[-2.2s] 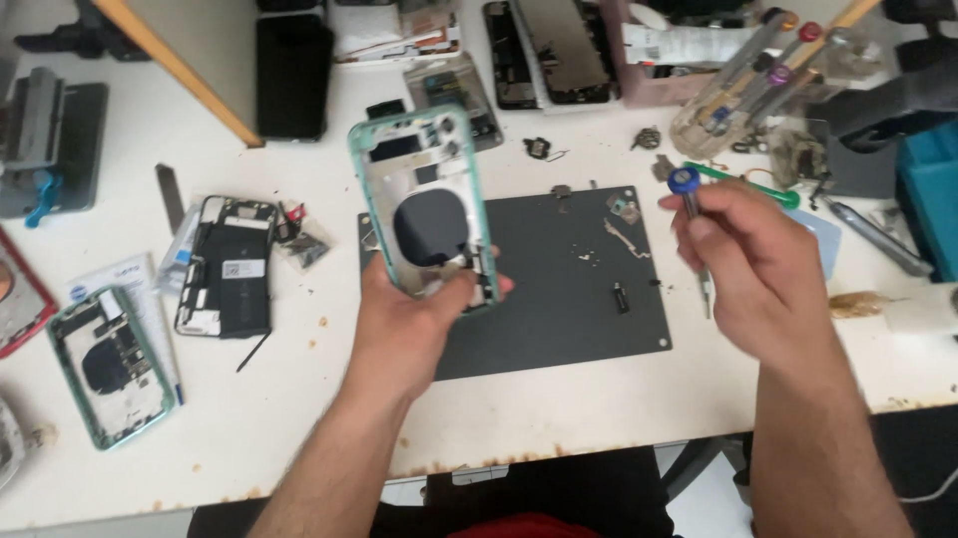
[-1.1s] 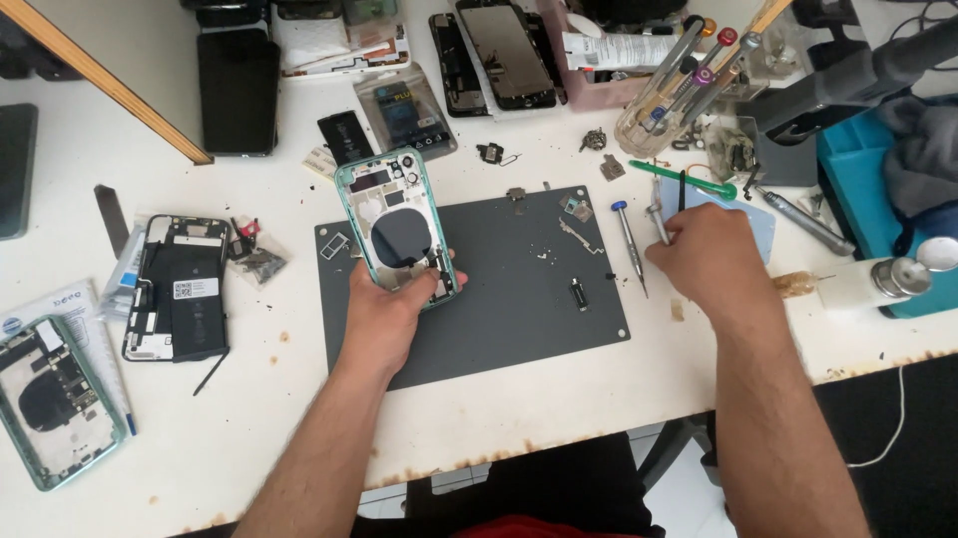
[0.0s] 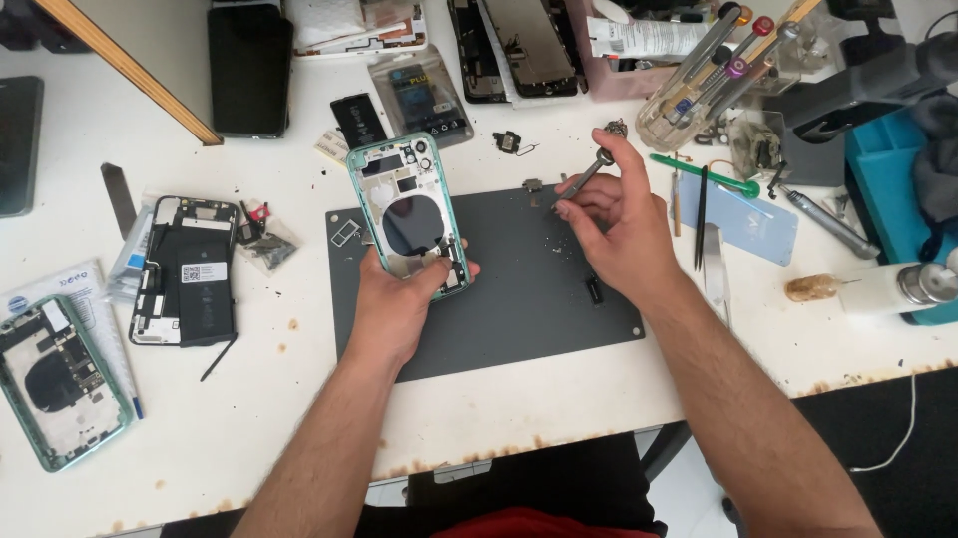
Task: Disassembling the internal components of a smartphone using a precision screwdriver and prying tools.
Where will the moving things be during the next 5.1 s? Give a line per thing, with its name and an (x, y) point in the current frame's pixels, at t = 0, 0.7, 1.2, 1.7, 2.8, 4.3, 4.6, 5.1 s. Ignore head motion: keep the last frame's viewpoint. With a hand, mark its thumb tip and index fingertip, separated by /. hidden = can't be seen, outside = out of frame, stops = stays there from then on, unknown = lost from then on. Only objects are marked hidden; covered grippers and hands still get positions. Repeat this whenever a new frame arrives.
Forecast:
gray metal precision screwdriver: (579, 182) (591, 172) (594, 166) (584, 173) (573, 186) (594, 166) stops
right hand: (566, 207)/(597, 132) (576, 198)/(616, 123) (573, 187)/(620, 116) (572, 192)/(611, 120) (567, 204)/(584, 138) (584, 182)/(585, 166) (585, 186)/(584, 170) (580, 188)/(579, 171)

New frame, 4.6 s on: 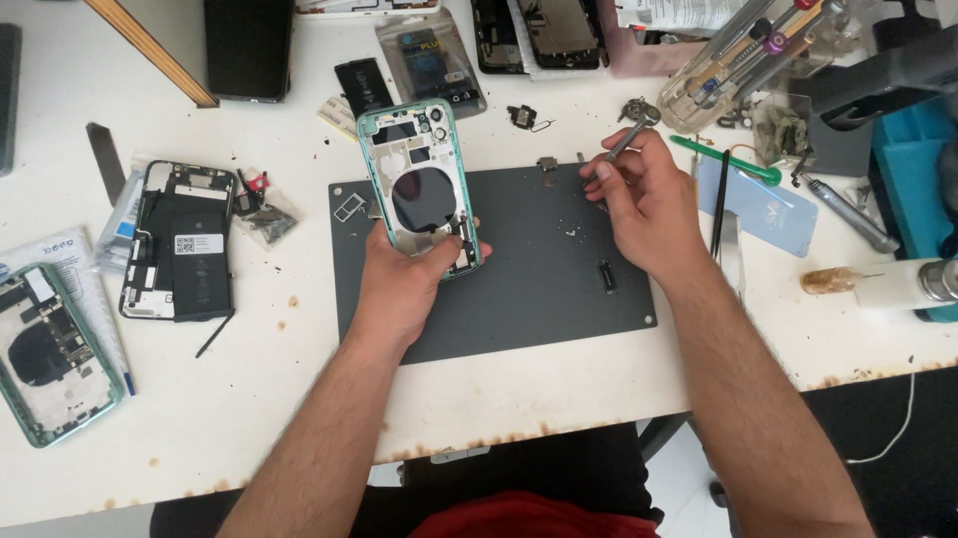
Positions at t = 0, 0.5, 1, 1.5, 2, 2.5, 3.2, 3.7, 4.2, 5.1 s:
gray metal precision screwdriver: (618, 146) (614, 150) (612, 151) (610, 153) (580, 199) (515, 226) (506, 233) (500, 238) (497, 241) (482, 251)
left hand: (468, 246)/(456, 212) (468, 247)/(455, 210) (466, 245)/(453, 210) (466, 244)/(453, 210) (464, 237)/(451, 202) (451, 231)/(433, 208) (453, 230)/(432, 212) (451, 227)/(431, 211) (460, 214)/(437, 199) (447, 222)/(429, 201)
right hand: (607, 166)/(607, 149) (602, 168)/(602, 150) (600, 170)/(600, 151) (598, 171)/(596, 153) (544, 225)/(561, 172) (489, 251)/(500, 200) (485, 254)/(493, 221) (481, 254)/(488, 227) (473, 254)/(480, 236) (478, 260)/(486, 224)

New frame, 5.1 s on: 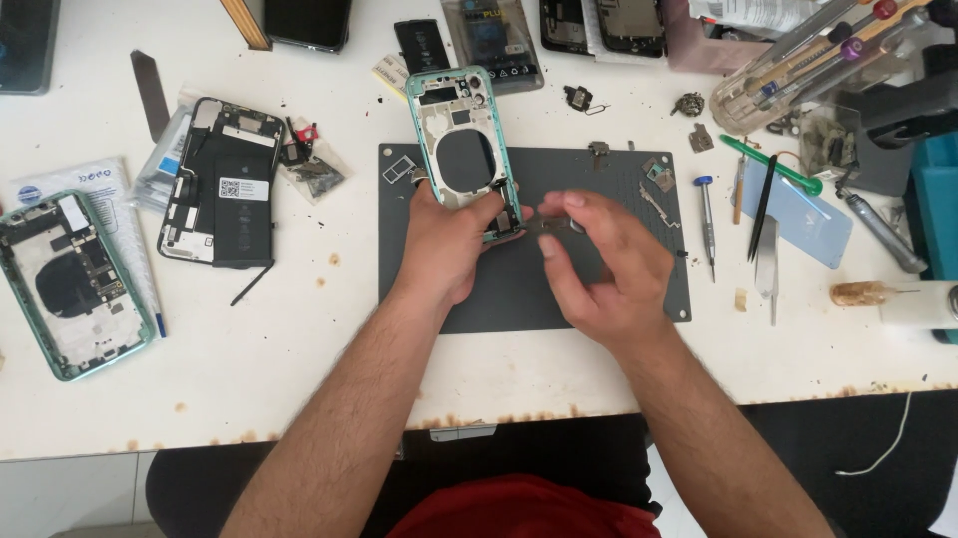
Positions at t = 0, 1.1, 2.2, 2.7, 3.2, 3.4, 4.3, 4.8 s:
mint green phone housing: (463, 157) (464, 154) (477, 153) (494, 155) (516, 162) (537, 174) (575, 199) (519, 169)
gray metal precision screwdriver: (552, 224) (559, 229) (634, 212) (649, 201) (605, 242) stops
left hand: (507, 195)/(484, 173) (509, 195)/(484, 176) (514, 200)/(500, 176) (526, 206)/(528, 185) (508, 216)/(505, 182) (490, 203)/(541, 164) (514, 220)/(586, 183) (469, 192)/(533, 160)
right hand: (543, 234)/(565, 196) (555, 235)/(567, 209) (633, 215)/(694, 164) (647, 207)/(644, 207) (562, 242)/(568, 207) (559, 239)/(569, 189) (558, 246)/(584, 262) (567, 260)/(566, 200)

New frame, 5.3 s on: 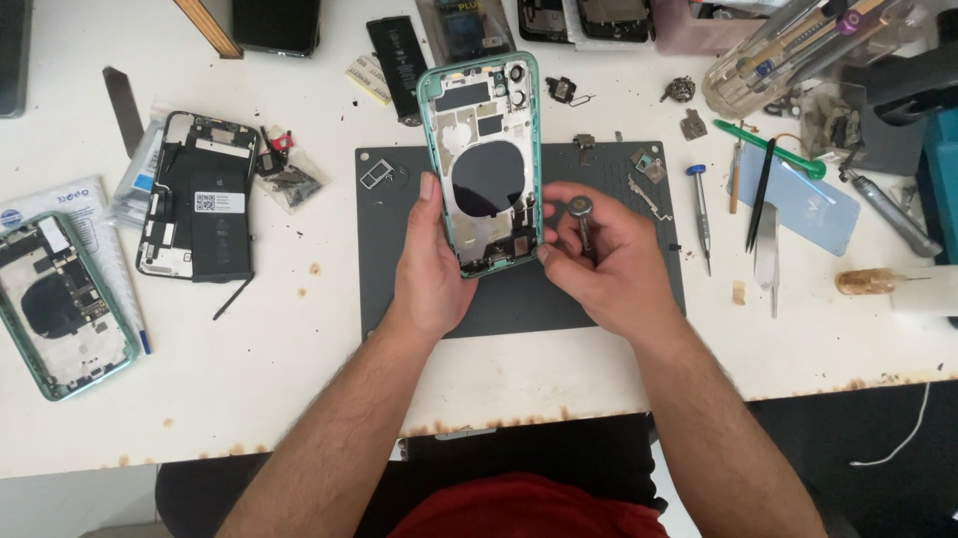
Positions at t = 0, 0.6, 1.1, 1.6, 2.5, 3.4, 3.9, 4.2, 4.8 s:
mint green phone housing: (485, 167) (485, 167) (487, 167) (483, 170) (482, 164) (480, 158) (474, 156) (467, 155) (491, 176)
gray metal precision screwdriver: (585, 230) (583, 221) (582, 220) (584, 220) (600, 211) (732, 103) (701, 148) (622, 206) (620, 187)
left hand: (439, 190)/(504, 165) (440, 180)/(508, 155) (454, 175)/(514, 156) (539, 252)/(501, 204) (529, 257)/(505, 204) (505, 222)/(504, 175) (439, 179)/(500, 146) (410, 169)/(499, 133) (494, 229)/(487, 141)
right hand: (541, 254)/(538, 196) (541, 253)/(536, 193) (545, 250)/(536, 193) (548, 255)/(538, 199) (564, 240)/(555, 191) (717, 114)/(736, 82) (670, 156)/(667, 140) (587, 232)/(575, 205) (574, 218)/(565, 187)

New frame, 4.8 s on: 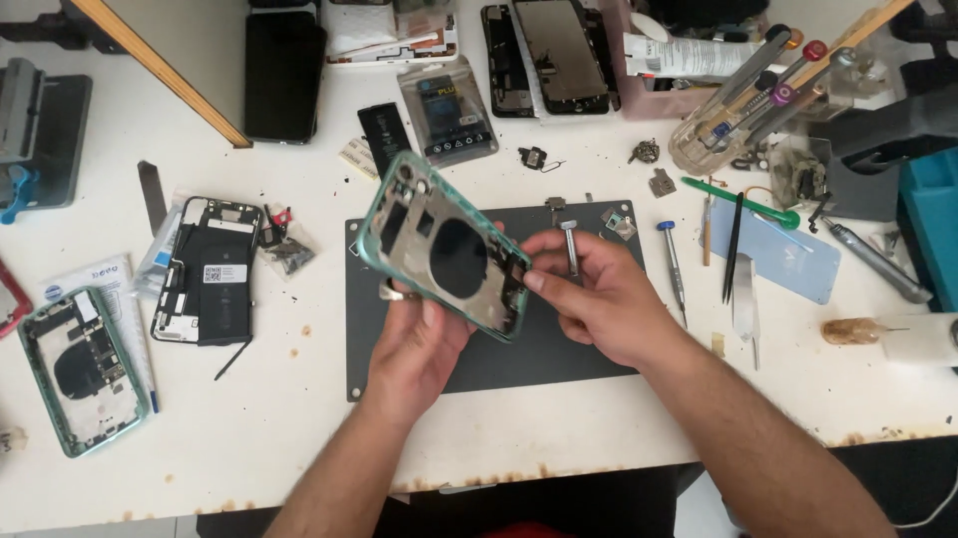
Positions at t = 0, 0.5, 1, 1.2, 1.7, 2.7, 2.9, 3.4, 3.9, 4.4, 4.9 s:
mint green phone housing: (446, 250) (474, 356) (484, 391) (501, 406) (513, 417) (473, 399) (396, 276) (433, 267) stops
gray metal precision screwdriver: (572, 253) (582, 265) (607, 342) (609, 344) (618, 354) (622, 336) (615, 264) (600, 311) (588, 327) (575, 332) (565, 341)
left hand: (439, 302)/(438, 222) (531, 399)/(436, 275) (555, 420)/(442, 310) (579, 510)/(455, 329) (462, 389)/(474, 340) (547, 500)/(433, 285) (377, 312)/(402, 214) (385, 287)/(468, 238) (393, 284)/(480, 239) (390, 284)/(478, 242) (386, 284)/(470, 238)
right hand: (531, 282)/(523, 253) (547, 287)/(516, 271) (544, 352)/(541, 306) (550, 354)/(543, 303) (558, 344)/(544, 308) (569, 365)/(573, 298) (622, 301)/(581, 266) (567, 339)/(607, 252) (554, 354)/(622, 295) (544, 358)/(597, 305) (547, 357)/(583, 333)

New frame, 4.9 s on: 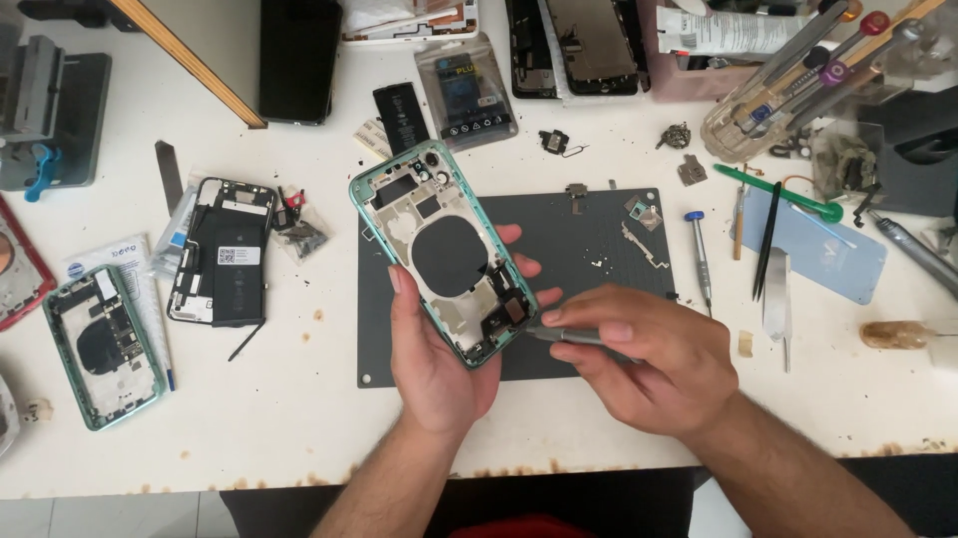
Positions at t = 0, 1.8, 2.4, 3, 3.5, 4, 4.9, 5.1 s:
mint green phone housing: (445, 254) (461, 247) (459, 243) (437, 235) (470, 238) (478, 236) (418, 265) (436, 274)
gray metal precision screwdriver: (581, 336) (719, 259) (719, 303) (720, 357) (589, 290) (580, 290) (697, 179) (690, 168)
left hand: (393, 270)/(484, 224) (503, 319)/(534, 252) (491, 312)/(523, 251) (425, 278)/(498, 231) (421, 266)/(496, 228) (416, 257)/(482, 230) (313, 248)/(426, 201) (356, 260)/(425, 205)
right hand: (561, 352)/(600, 329) (675, 289)/(669, 260) unknown

